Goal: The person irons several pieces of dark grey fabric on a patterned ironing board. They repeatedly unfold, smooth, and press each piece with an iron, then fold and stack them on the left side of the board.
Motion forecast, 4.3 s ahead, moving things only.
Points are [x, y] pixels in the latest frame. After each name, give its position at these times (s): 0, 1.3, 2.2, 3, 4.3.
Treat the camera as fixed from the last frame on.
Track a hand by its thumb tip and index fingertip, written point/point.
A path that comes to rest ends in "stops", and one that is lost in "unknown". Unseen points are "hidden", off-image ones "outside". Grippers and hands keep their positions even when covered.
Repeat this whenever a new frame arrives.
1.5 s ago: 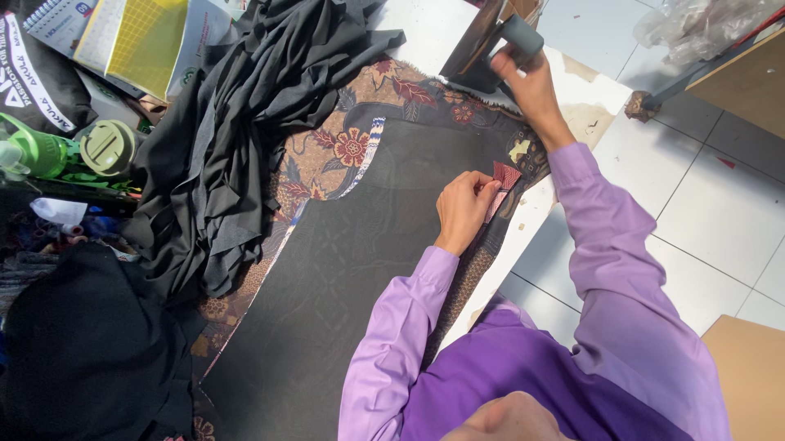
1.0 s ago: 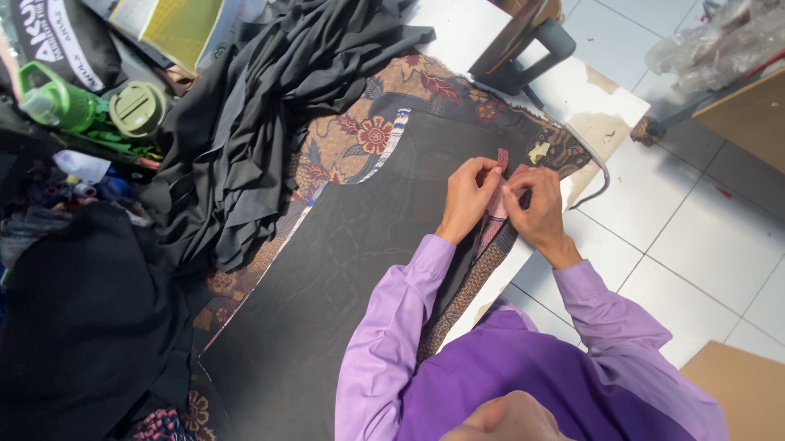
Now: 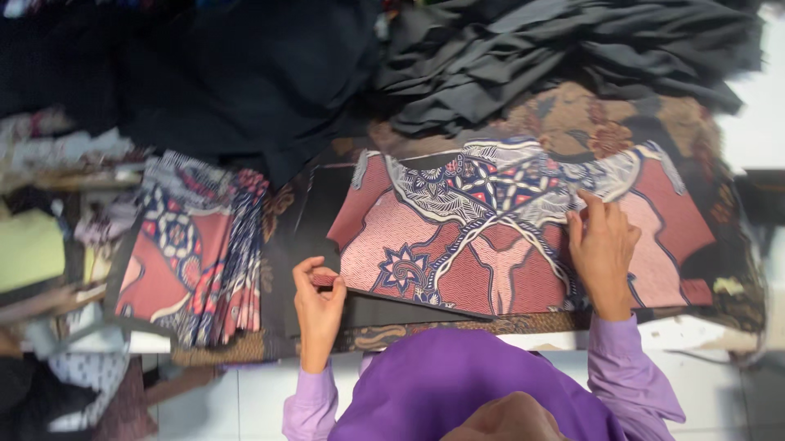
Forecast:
pink batik panel with dark grey backing: [491, 233] [339, 244] outside [28, 293] [191, 223]
left hand: [342, 275]/[321, 254] [360, 304]/[363, 293] [40, 363]/[33, 356] [42, 344]/[21, 330] [356, 185]/[334, 153]
right hand: [571, 215]/[581, 194] [372, 207]/[345, 197] [129, 186]/[99, 192] [114, 192]/[95, 191] [629, 189]/[672, 167]

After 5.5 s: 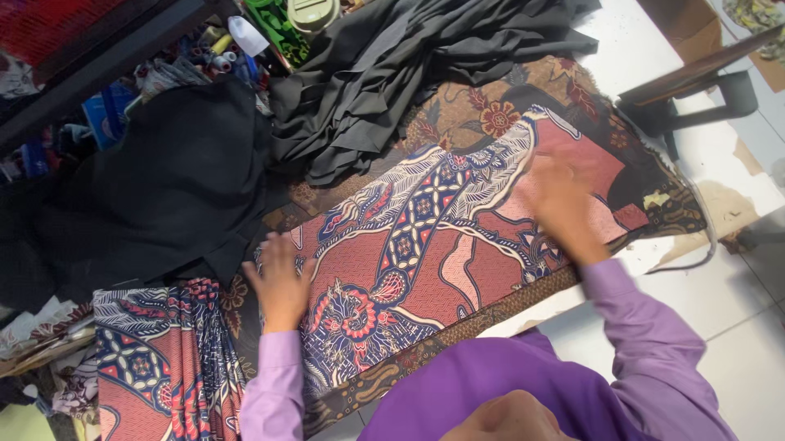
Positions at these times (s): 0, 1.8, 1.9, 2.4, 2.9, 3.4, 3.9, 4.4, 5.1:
dark grey fabric piece: hidden [362, 63] [334, 76] [319, 41] [365, 219] [388, 237] [437, 237] [435, 192] [405, 219]
left hand: [316, 262]/[291, 234] [246, 93]/[248, 73] [268, 82]/[270, 56] [146, 126]/[143, 102] [222, 249]/[224, 248] [400, 290]/[401, 271] [374, 274]/[394, 259] [231, 251]/[243, 240] [253, 352]/[229, 338]
right hand: [513, 199]/[527, 173] outside [368, 61]/outside outside [559, 151]/[549, 147] [522, 203]/[511, 190] [622, 169]/[598, 159] [632, 92]/[607, 94] [618, 143]/[628, 136]

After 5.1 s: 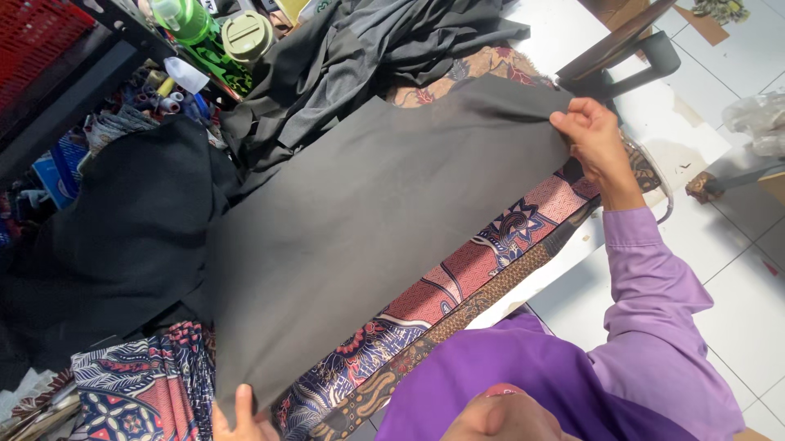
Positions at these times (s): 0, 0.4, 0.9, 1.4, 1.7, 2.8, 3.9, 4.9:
dark grey fabric piece: [374, 227] [386, 245] [395, 253] [396, 254] [393, 243] stops
left hand: [247, 392]/[218, 384] [288, 393]/[280, 380] [283, 390]/[272, 387] [277, 365]/[256, 362] [314, 323]/[294, 306] [304, 303]/[293, 281] [336, 302]/[320, 264] [338, 292]/[320, 252]
right hand: [555, 114]/[564, 106] [542, 156]/[565, 137] [553, 188]/[583, 157] [523, 170]/[529, 146] [493, 141]/[493, 120] [364, 232]/[352, 220] [427, 198]/[420, 178] [511, 164]/[517, 138]

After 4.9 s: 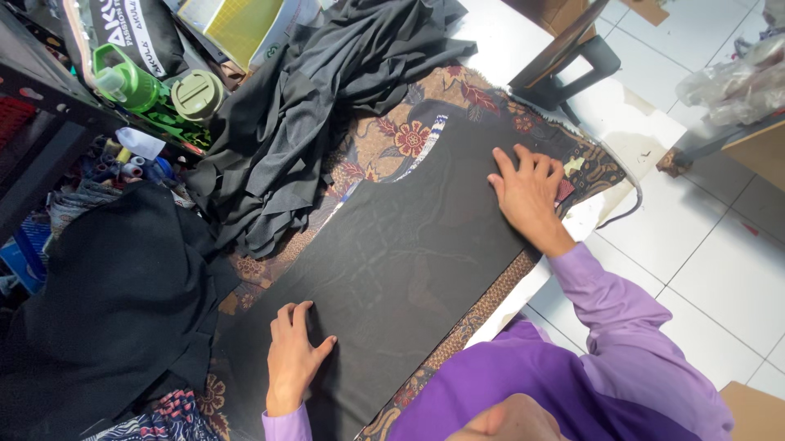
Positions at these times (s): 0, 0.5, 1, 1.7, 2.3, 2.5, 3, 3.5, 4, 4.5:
clothes iron with grey handle: [564, 64] [564, 64] [487, 137] [489, 127] [509, 187] [499, 176] [449, 170] [453, 165] [521, 34] [549, 57]
dark grey fabric piece: [386, 269] [386, 269] [386, 269] [386, 269] [386, 269] [386, 269] [386, 269] [386, 269] [386, 269] [370, 272]
left hand: [333, 341]/[308, 302] [334, 342]/[308, 304] [332, 343]/[307, 306] [327, 341]/[300, 305] [326, 339]/[300, 304] [324, 342]/[299, 306] [330, 324]/[308, 297] [530, 242]/[524, 225] [517, 227]/[515, 224] [527, 208]/[512, 213]
right hand: [485, 181]/[486, 155] [571, 78]/[596, 59] [474, 135]/[507, 108] [474, 123]/[510, 106] [496, 180]/[540, 169] [483, 171]/[519, 148] [439, 173]/[466, 151] [443, 170]/[468, 147] [529, 48]/[531, 37] [560, 113]/[582, 96]

